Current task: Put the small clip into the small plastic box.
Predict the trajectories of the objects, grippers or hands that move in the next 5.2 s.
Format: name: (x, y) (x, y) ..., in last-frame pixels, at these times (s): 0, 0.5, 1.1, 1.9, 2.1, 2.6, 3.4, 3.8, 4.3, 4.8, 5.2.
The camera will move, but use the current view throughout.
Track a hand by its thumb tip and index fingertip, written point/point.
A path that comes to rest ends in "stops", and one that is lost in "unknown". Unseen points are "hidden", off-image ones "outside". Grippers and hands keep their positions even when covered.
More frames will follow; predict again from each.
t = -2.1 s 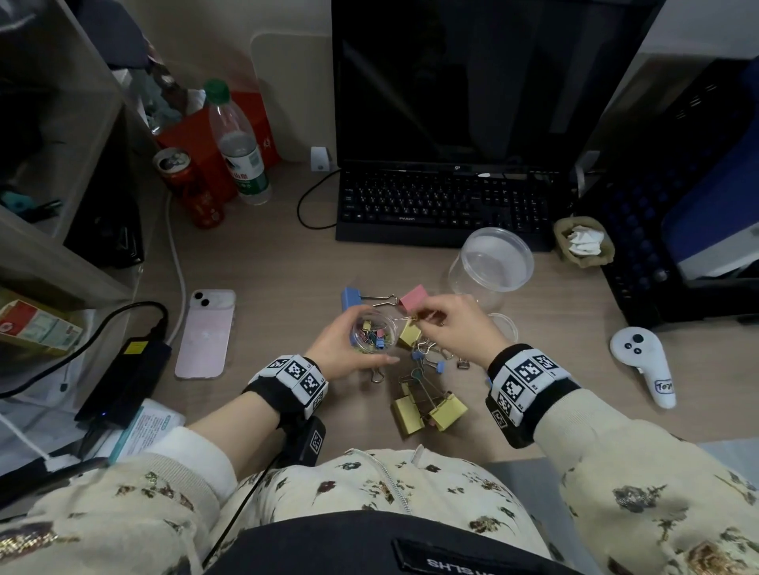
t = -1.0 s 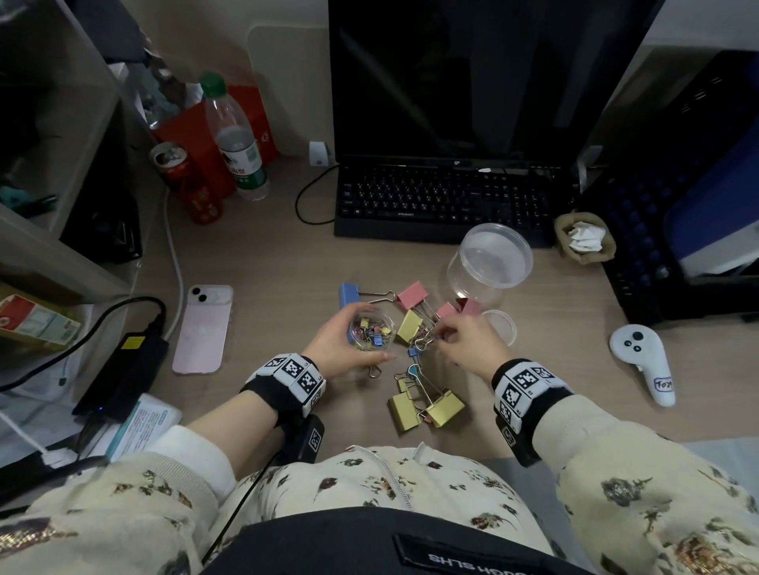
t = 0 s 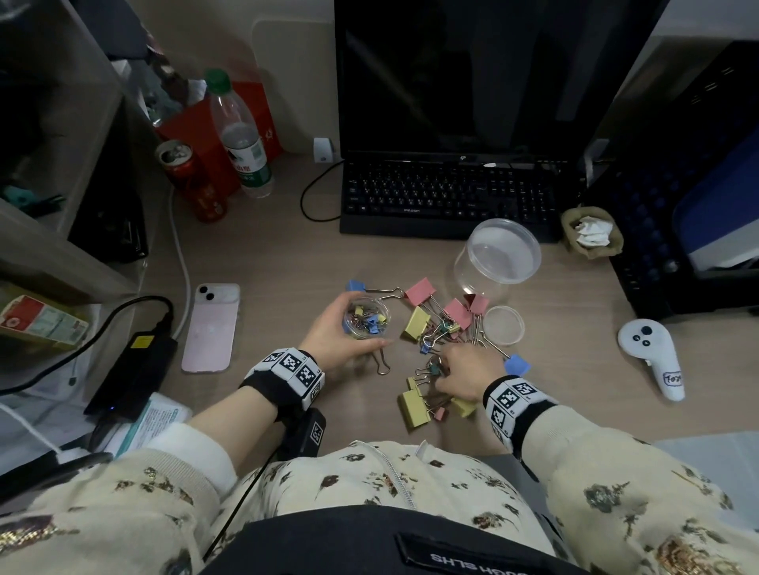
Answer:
small clear plastic box: (366, 318) (369, 318) (370, 320) (387, 324) (375, 307) (381, 315) (386, 317) (392, 320) (402, 330) stops
large yellow binder clip: (414, 408) (414, 408) (414, 408) (414, 408) (414, 408) (414, 408) (414, 408) (414, 408) (417, 409) (416, 398) (417, 393)
large yellow binder clip: (463, 405) (473, 394) (480, 390) (490, 383) stops
small teal binder clip: hidden (434, 369) (439, 369) (387, 318) hidden hidden hidden hidden hidden hidden hidden
left hand: (389, 342)/(368, 296) (392, 344)/(372, 296) (391, 346)/(373, 299) (410, 351)/(397, 304) (400, 326)/(377, 291) (404, 341)/(385, 295) (408, 344)/(389, 296) (414, 348)/(397, 299) (424, 360)/(409, 309) (423, 356)/(406, 305) (429, 355)/(411, 303)
right hand: (440, 377)/(443, 360) (453, 359)/(457, 338) (447, 374)/(437, 361) (402, 321)/(403, 306) (422, 333)/(429, 328) (420, 380)/(418, 355) (423, 324)/(431, 313) (428, 315)/(430, 311) (440, 425)/(437, 393) (450, 388)/(442, 383) (450, 397)/(450, 381)

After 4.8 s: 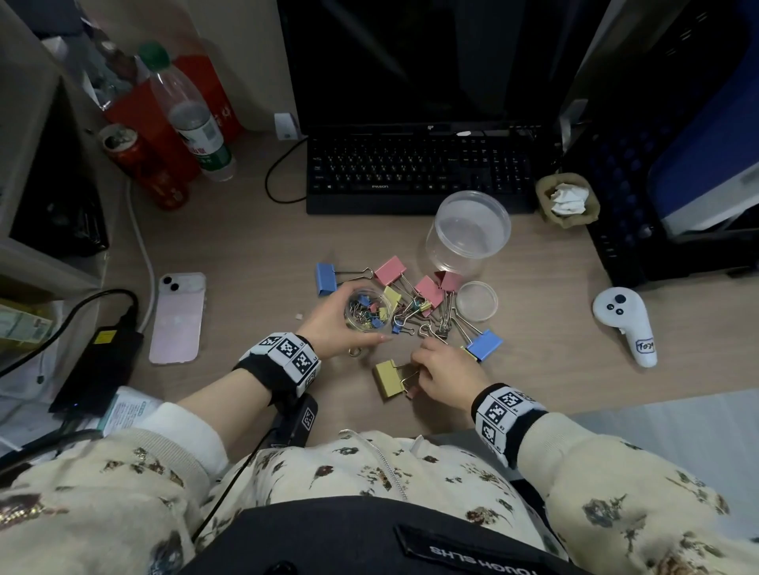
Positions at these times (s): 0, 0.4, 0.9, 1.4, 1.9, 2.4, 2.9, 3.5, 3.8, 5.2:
small clear plastic box: (366, 309) (372, 309) (374, 309) (379, 310) (360, 298) (356, 296) (353, 297) (353, 297) (349, 300) (371, 300)
left hand: (389, 337)/(372, 286) (395, 335)/(378, 284) (395, 335)/(378, 283) (397, 337)/(384, 285) (382, 325)/(364, 277) (376, 321)/(357, 274) (374, 323)/(353, 274) (374, 321)/(352, 272) (372, 326)/(350, 277) (390, 327)/(376, 277)
right hand: (421, 367)/(414, 363) (420, 376)/(421, 360) (419, 386)/(415, 366) (408, 315)/(411, 307) (407, 310)/(432, 290) (408, 305)/(432, 295) (412, 307)/(436, 302) (421, 306)/(436, 304) (413, 307)/(431, 303) (421, 284)/(429, 287)

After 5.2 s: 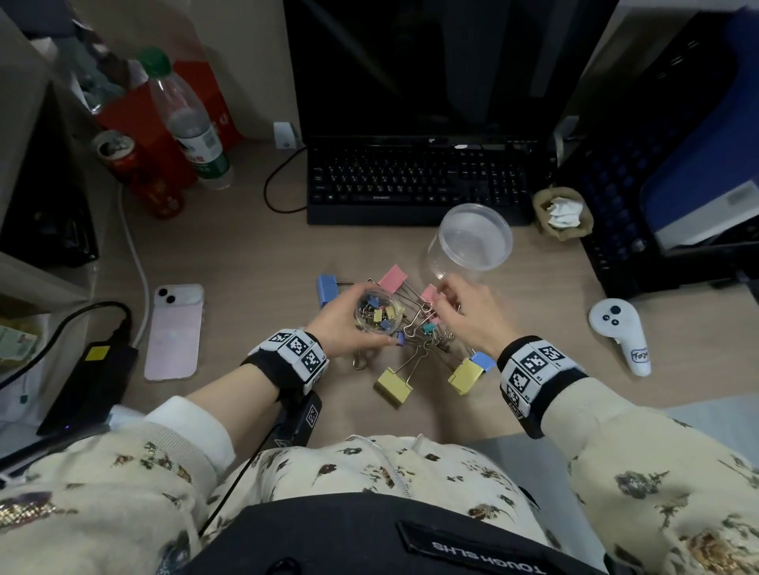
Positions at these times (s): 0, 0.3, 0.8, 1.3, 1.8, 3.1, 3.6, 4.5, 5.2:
small clear plastic box: (377, 313) (366, 314) (361, 311) (361, 310) (368, 315) (361, 313) (367, 312) (362, 311) (361, 311)
small blue binder clip: (400, 338) (400, 338) (400, 338) (400, 338) (400, 338) (370, 300) hidden hidden hidden
small teal binder clip: (428, 327) (428, 327) (425, 319) (420, 326) (408, 295) hidden hidden hidden hidden
left hand: (398, 341)/(382, 289) (386, 344)/(368, 289) (381, 341)/(361, 287) (380, 340)/(361, 287) (391, 343)/(370, 290) (384, 340)/(368, 290) (388, 339)/(369, 289) (384, 337)/(366, 288) (382, 335)/(362, 287)
right hand: (429, 297)/(436, 301) (419, 344)/(430, 315) (427, 330)/(435, 309) (432, 329)/(430, 321) (413, 304)/(411, 296) (370, 311)/(372, 291) (431, 336)/(437, 318) (423, 322)/(431, 320) (406, 305)/(410, 307)

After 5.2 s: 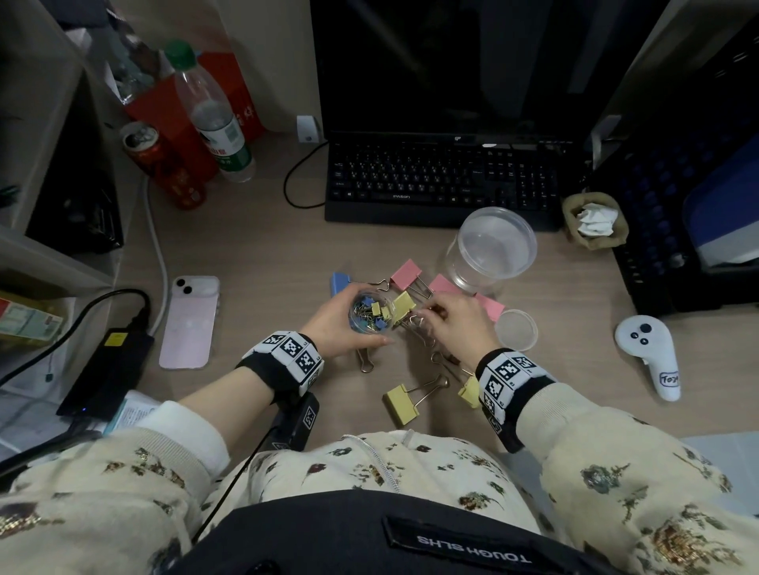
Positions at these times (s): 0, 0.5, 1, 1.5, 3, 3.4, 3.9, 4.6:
small clear plastic box: (371, 313) (356, 315) (355, 314) (346, 316) (366, 322) (372, 322) (378, 322) (367, 311)
large pink binder clip: (406, 274) (406, 274) (411, 277) (421, 255) (423, 243) stops
small pink binder clip: hidden hidden hidden hidden (444, 352) (446, 345) (452, 291) hidden
left hand: (391, 340)/(375, 289) (377, 343)/(362, 291) (374, 343)/(358, 290) (367, 345)/(350, 291) (386, 352)/(369, 295) (393, 351)/(376, 295) (399, 352)/(384, 294) (390, 341)/(372, 286)
right hand: (419, 310)/(422, 312) (422, 310)/(420, 281) (431, 313)/(433, 292) (434, 283)/(436, 276) (463, 322)/(461, 320) (445, 355)/(437, 337) (438, 298)/(435, 295) (425, 329)/(427, 306)

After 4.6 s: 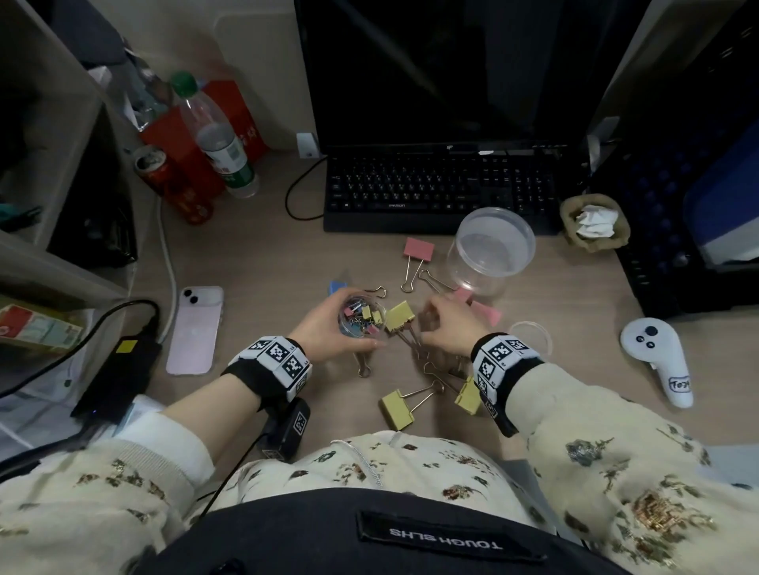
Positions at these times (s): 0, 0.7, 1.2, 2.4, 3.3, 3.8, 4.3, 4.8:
small clear plastic box: (361, 317) (353, 315) (336, 312) (345, 323) (361, 323) (385, 325) (388, 327) (381, 327)
large yellow binder clip: (400, 315) (378, 321) (371, 332) (393, 342) (403, 328) stops
left hand: (382, 345)/(367, 293) (374, 341)/(356, 293) (359, 340)/(340, 291) (366, 353)/(348, 298) (380, 353)/(364, 296) (403, 355)/(390, 299) (407, 357)/(391, 299) (400, 357)/(387, 300)
right hand: (421, 335)/(424, 312) (400, 328)/(394, 319) (381, 345)/(378, 317) (389, 358)/(425, 353) (407, 298)/(420, 324) (459, 337)/(458, 331) (453, 377)/(450, 345) (455, 369)/(461, 351)

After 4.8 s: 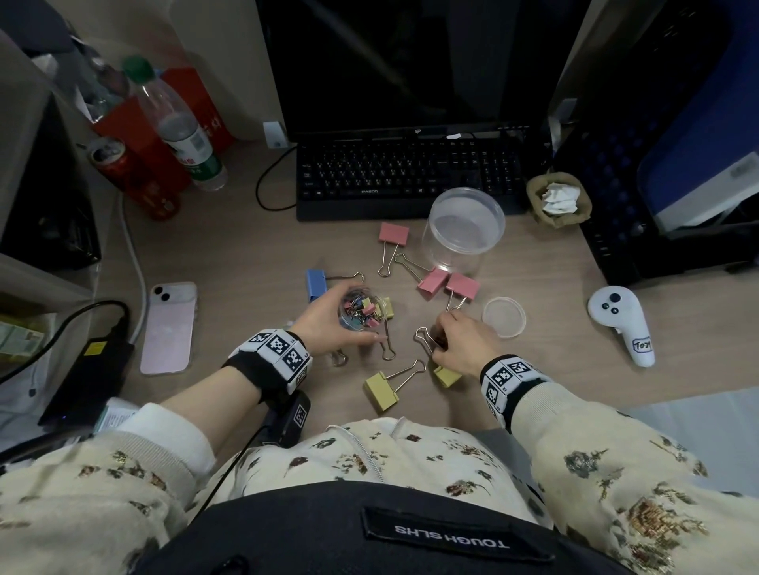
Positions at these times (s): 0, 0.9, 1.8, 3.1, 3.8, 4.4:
small clear plastic box: (361, 311) (358, 310) (377, 311) (341, 297) (310, 274) (332, 267)
small clear round lid: (504, 317) (504, 317) (501, 321) hidden (498, 308) (436, 253)
large yellow binder clip: (447, 375) (433, 370) stops
left hand: (381, 338)/(365, 284) (379, 338)/(361, 282) (396, 339)/(384, 290) (363, 323)/(341, 276) (338, 289)/(308, 261) (357, 289)/(330, 250)
right hand: (435, 348)/(440, 330) (426, 311)/(429, 302) (489, 287)/(487, 305) (464, 290)/(462, 281) (469, 320)/(521, 297) (433, 248)/(442, 245)

